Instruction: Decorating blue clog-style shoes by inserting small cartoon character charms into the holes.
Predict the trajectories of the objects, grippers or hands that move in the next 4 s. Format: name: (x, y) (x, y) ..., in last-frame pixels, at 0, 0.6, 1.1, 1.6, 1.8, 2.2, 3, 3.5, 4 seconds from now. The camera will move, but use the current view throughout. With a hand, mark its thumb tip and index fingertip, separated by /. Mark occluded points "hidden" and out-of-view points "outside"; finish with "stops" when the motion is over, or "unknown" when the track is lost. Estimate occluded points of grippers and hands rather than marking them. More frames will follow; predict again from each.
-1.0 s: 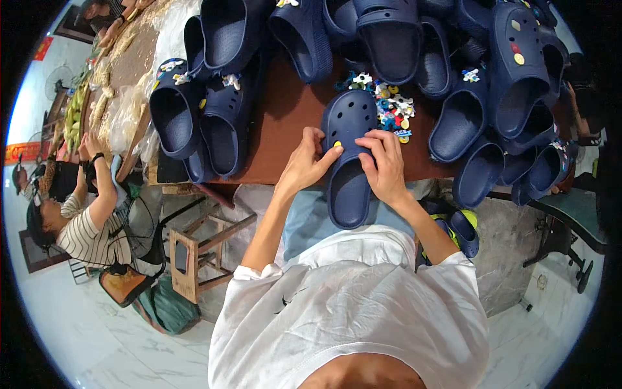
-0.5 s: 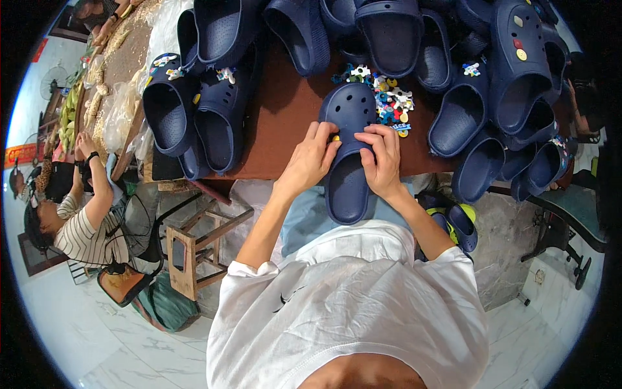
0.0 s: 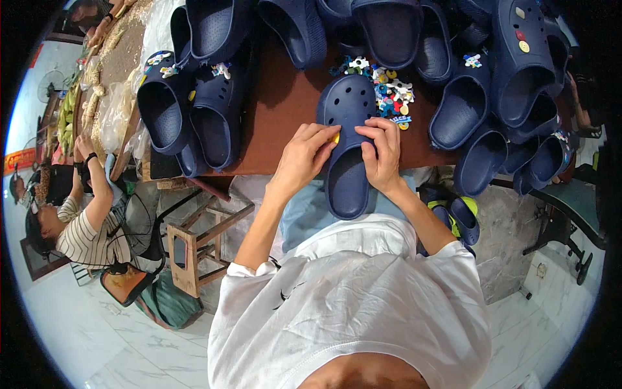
navy clog with a yellow charm: (348, 146) (347, 144) (349, 144) (357, 141) (347, 141) (344, 140) (441, 234) (451, 247) (447, 250)
small round yellow charm: (336, 139) (334, 129) (332, 120) hidden hidden hidden hidden hidden hidden
left hand: (331, 144)/(338, 128) (328, 141)/(335, 127) (325, 122)/(331, 113) (366, 121)/(365, 108) (339, 150)/(326, 115) (318, 145)/(315, 116) (387, 204)/(400, 186) (370, 189)/(382, 173) (360, 180)/(370, 164)

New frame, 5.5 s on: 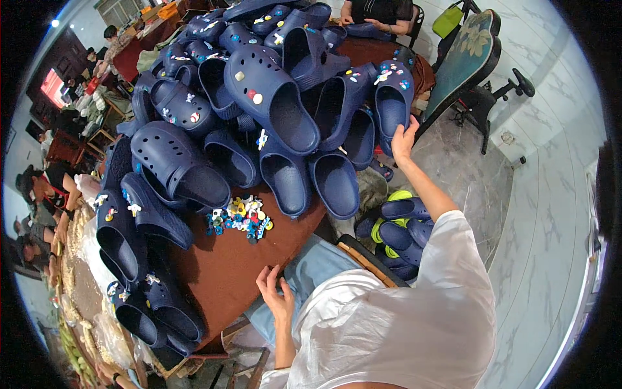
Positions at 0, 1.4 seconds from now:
navy clog with several cartoon charms: (394, 102) (244, 282)
left hand: (281, 280)/(277, 267) (248, 287)/(226, 273)
right hand: (400, 125)/(411, 116) (270, 266)/(267, 256)

